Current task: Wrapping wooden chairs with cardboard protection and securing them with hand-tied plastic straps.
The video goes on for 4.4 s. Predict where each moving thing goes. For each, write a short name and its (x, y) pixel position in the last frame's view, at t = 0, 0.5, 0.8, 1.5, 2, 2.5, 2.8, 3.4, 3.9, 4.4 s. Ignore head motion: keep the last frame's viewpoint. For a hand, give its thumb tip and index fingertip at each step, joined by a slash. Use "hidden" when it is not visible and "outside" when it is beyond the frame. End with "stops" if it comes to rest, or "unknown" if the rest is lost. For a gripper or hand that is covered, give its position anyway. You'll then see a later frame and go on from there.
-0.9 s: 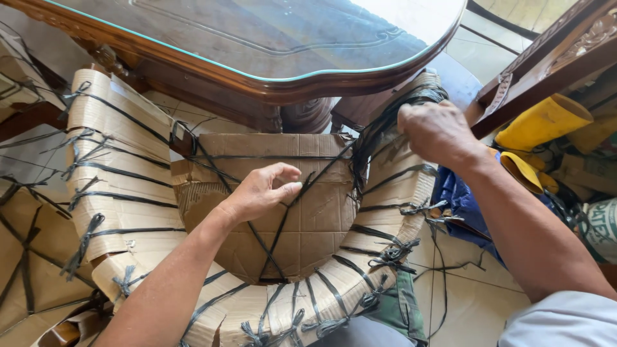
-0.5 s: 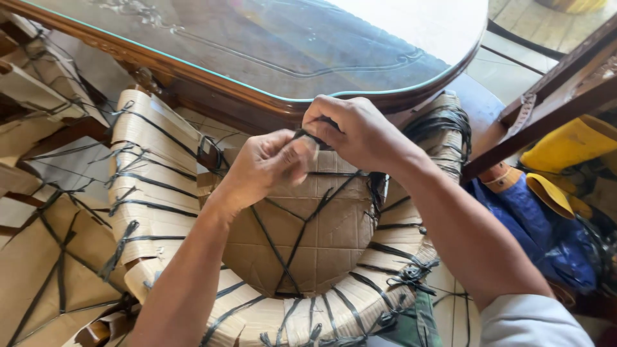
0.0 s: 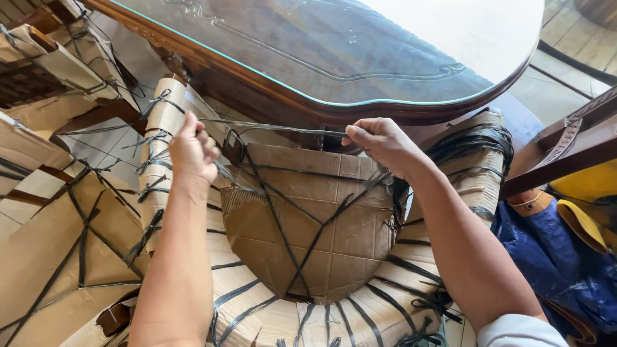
black plastic strap: (275, 128) (268, 124) (300, 171) (315, 159) (322, 146) (313, 152) (306, 158) (306, 170) (295, 158) (281, 146)
left hand: (187, 111)/(199, 128) (173, 118)/(183, 131) (293, 148)/(291, 137) (308, 165)/(307, 169) (299, 156)/(302, 173) (287, 152)/(287, 174) (289, 155)/(289, 172) (294, 158)/(290, 176) (243, 131)/(240, 149) (193, 117)/(201, 126)
right hand: (348, 128)/(346, 142) (358, 117)/(356, 131) (320, 165)/(320, 164) (329, 153)/(332, 156) (353, 130)/(353, 124) (344, 144)/(346, 158) (335, 154)/(332, 149) (330, 171)/(332, 183) (348, 177)/(351, 179) (357, 170)/(367, 175)

